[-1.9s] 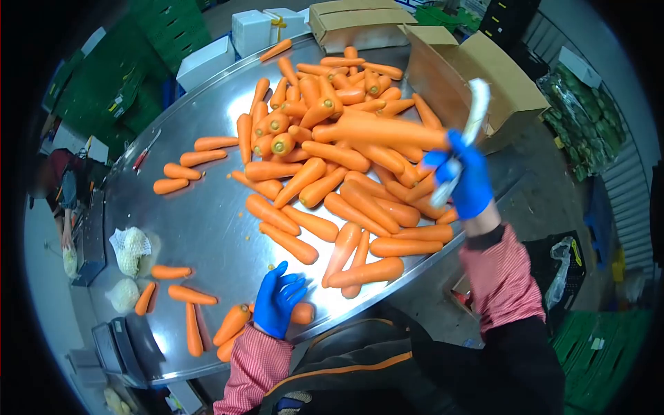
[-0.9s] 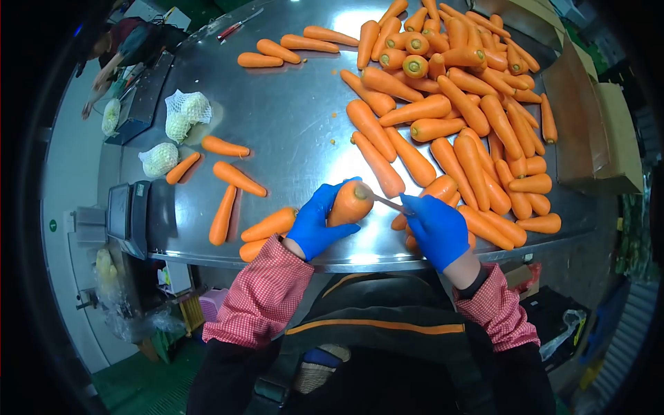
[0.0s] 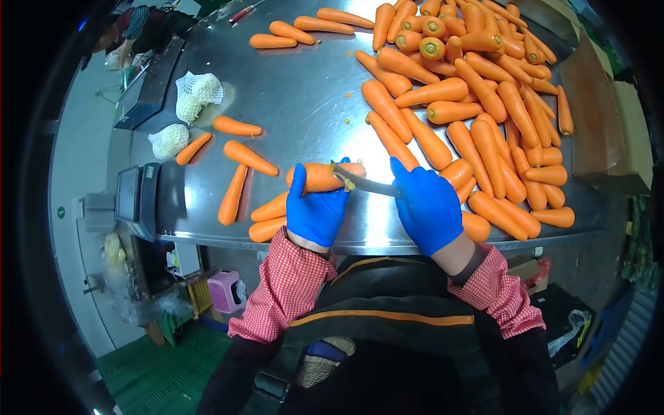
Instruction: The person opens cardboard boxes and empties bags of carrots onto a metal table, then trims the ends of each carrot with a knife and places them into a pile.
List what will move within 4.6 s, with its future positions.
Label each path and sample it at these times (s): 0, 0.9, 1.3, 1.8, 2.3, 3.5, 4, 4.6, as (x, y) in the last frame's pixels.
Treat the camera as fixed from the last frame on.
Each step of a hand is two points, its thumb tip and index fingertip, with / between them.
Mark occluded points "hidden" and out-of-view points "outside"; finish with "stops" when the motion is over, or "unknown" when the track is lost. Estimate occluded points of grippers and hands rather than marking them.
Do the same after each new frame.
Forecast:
curved knife: (371, 186) (373, 181) (369, 174) (366, 177) (361, 186) (442, 178) (422, 185) (398, 182)
thick carrot: (324, 176) (237, 191) stops
carrot: (272, 207) (291, 200) (273, 175) (280, 192) (265, 171) stops
carrot: (268, 229) (268, 229) (268, 229) (268, 229) (282, 210) hidden (283, 226) (283, 226)
long carrot: (392, 142) (392, 142) (392, 142) (392, 142) (392, 142) (397, 150) (367, 157) (366, 179)
left hand: (300, 166)/(332, 159) (293, 211)/(288, 176) (235, 172)/(271, 158) (247, 194)/(274, 181) (292, 221)/(288, 197) (404, 159)/(423, 147) (341, 144)/(364, 145) (337, 169)/(366, 164)
right hand: (402, 192)/(393, 161) (391, 193)/(391, 180) (384, 192)/(380, 172) (386, 187)/(383, 166) (385, 197)/(381, 181) (454, 195)/(454, 184) (442, 199)/(446, 178) (426, 184)/(432, 167)

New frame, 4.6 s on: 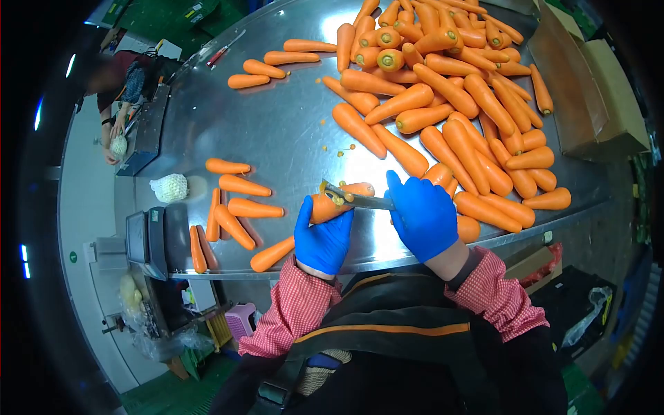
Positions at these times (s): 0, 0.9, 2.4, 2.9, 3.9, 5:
curved knife: (363, 200) (477, 124) (412, 179) (433, 185) (409, 194) (433, 194)
long carrot: (340, 201) (402, 157) hidden hidden hidden hidden
carrot: (359, 130) (359, 130) (377, 193) (305, 203) stops
tapered carrot: (399, 150) (399, 150) (399, 150) (399, 150) (375, 188) (309, 221)
left hand: (307, 197)/(335, 188) (358, 184)/(369, 173) (380, 207)/(380, 174) (383, 176)/(396, 148) (341, 180)/(368, 173) (351, 172)/(338, 140)
right hand: (392, 197)/(393, 180) (453, 151)/(438, 147) (433, 181)/(434, 168) (447, 193)/(449, 177) (434, 205)/(435, 176) (444, 210)/(449, 197)

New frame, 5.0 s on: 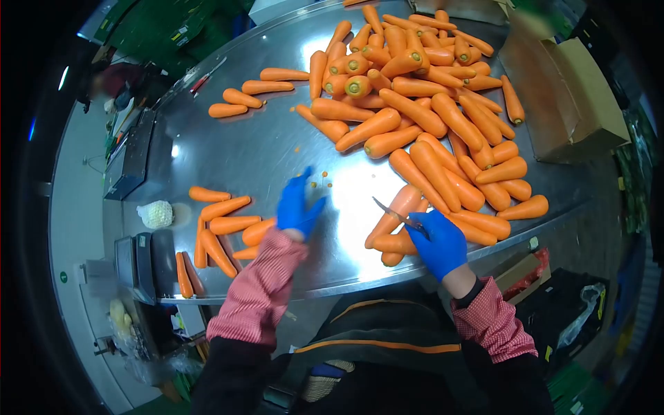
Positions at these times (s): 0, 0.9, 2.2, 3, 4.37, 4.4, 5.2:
curved knife: (398, 216) (417, 213) (422, 185) (461, 214) (500, 166) (522, 160) (486, 197)
carrot: (392, 141) (393, 147) (344, 225) (295, 246) stops
long carrot: (396, 244) (396, 244) (396, 244) (423, 239) (422, 185) (441, 174) hidden
thick carrot: (393, 216) (393, 216) (393, 216) (393, 216) (393, 216) (393, 216) (409, 207)
left hand: (322, 199)/(308, 169) (383, 170)/(372, 140) (359, 249)/(345, 208) (415, 253)/(417, 224) (390, 214)/(397, 204) (397, 218)/(398, 206) (407, 224)/(394, 183)
right hand: (410, 231)/(415, 218) (429, 224)/(428, 214) (438, 198)/(437, 193) (466, 218)/(466, 214) (478, 185)/(461, 179) (500, 174)/(481, 170) (485, 210)/(477, 206)

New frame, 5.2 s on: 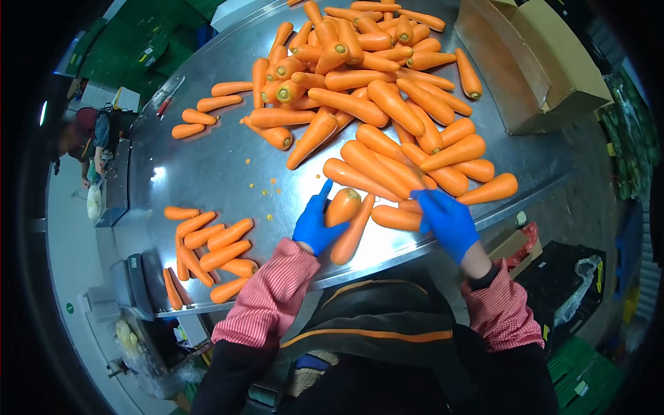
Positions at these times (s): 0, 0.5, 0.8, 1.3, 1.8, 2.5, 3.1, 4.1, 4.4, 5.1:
curved knife: (423, 187) (354, 220) (387, 178) (320, 222) (364, 193) (364, 219) (420, 180) (391, 196) (437, 163) (386, 169)
thick carrot: (342, 207) (338, 228) (299, 221) (289, 226) (218, 260) (212, 271) stops
slender carrot: (353, 230) (353, 230) (353, 230) (353, 230) (353, 230) (338, 231) (332, 214) (364, 210) (334, 215) (340, 255)
large carrot: (375, 169) (375, 169) (375, 169) (375, 169) (375, 169) (375, 169) (375, 169) (384, 190) (359, 208) (338, 211)
left hand: (348, 223)/(330, 183) (349, 257)/(339, 208) (308, 220)/(301, 190) (264, 222)/(296, 208) (226, 239)/(242, 229) (344, 252)/(337, 219) (349, 204)/(349, 193) (377, 220)/(378, 183) (363, 220)/(354, 181) (312, 219)/(329, 211)
right hand: (422, 202)/(416, 198) (383, 214)/(378, 194) (400, 197)/(400, 176) (352, 220)/(343, 196) (380, 208)/(377, 192) (389, 226)/(388, 212) (429, 197)/(426, 194) (423, 200)/(425, 175) (443, 177)/(444, 166) (392, 190)/(389, 170)

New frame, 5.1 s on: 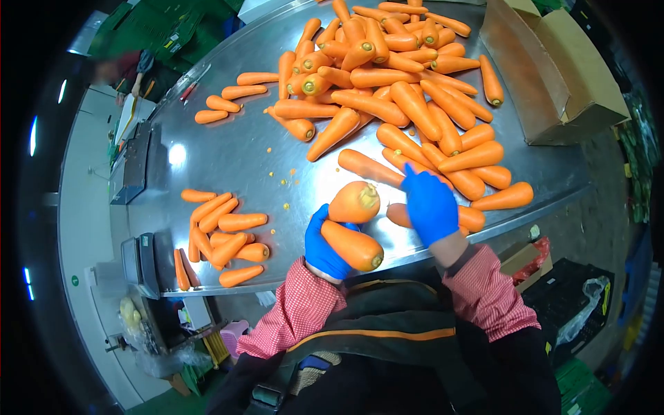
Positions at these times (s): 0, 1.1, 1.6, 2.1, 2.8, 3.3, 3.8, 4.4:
curved knife: (405, 166) (423, 192) (389, 199) (409, 201) (421, 181) (425, 182) (364, 196) (406, 168)
slender carrot: (353, 246) hidden (248, 243) stops
large carrot: (355, 202) (242, 213) stops
carrot: (370, 168) (376, 170) (367, 201) (347, 191) (318, 184) (322, 141) (339, 176) (343, 173)
large tapered carrot: (333, 133) (333, 133) (333, 133) (333, 133) (333, 133) (331, 117) (347, 218) (349, 213)
left hand: (329, 209)/(346, 203) (378, 182)/(392, 169) (368, 221)/(374, 184) (310, 178)/(335, 171) (322, 149)/(328, 150) (337, 134)/(324, 121) (314, 170)/(347, 175) (312, 167)/(341, 165)
right hand: (409, 188)/(407, 168) (429, 207)/(433, 195) (415, 206)/(420, 187) (423, 214)/(425, 197) (433, 196)/(436, 189) (435, 203)/(438, 193) (390, 197)/(393, 174) (397, 191)/(393, 187)

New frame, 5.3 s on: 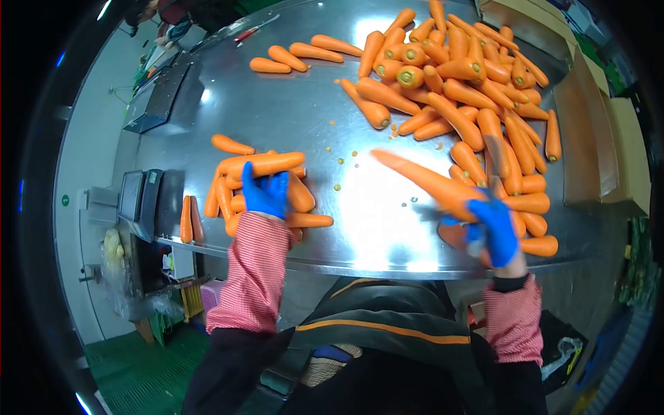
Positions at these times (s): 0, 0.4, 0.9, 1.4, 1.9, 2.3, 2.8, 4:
curved knife: (493, 176) (635, 195) (530, 211) (434, 200) (419, 196) (395, 199) (411, 179) (416, 176)
carrot: (261, 164) (227, 175) hidden hidden hidden hidden hidden hidden
large tapered carrot: (434, 185) (649, 153) hidden hidden hidden hidden hidden hidden
carrot: (366, 105) (366, 105) (364, 106) (366, 166) (368, 192) (361, 181) (295, 169) (245, 165)
carrot: (387, 96) (387, 96) (387, 96) (387, 96) (387, 96) (387, 96) (387, 96) (384, 165)
left hand: (247, 165)/(267, 157) (239, 167)/(248, 162) (371, 116)/(385, 105) (329, 144)/(354, 148) (332, 182)/(362, 181) (374, 200)/(363, 159) (304, 185)/(295, 146) (384, 191)/(391, 152)
right hand: (475, 202)/(466, 194) (648, 185)/(636, 168) (517, 216)/(500, 214) (441, 214)/(446, 197) (432, 205)/(436, 192) (420, 211)/(421, 195) (428, 197)/(428, 191) (437, 191)/(439, 168)

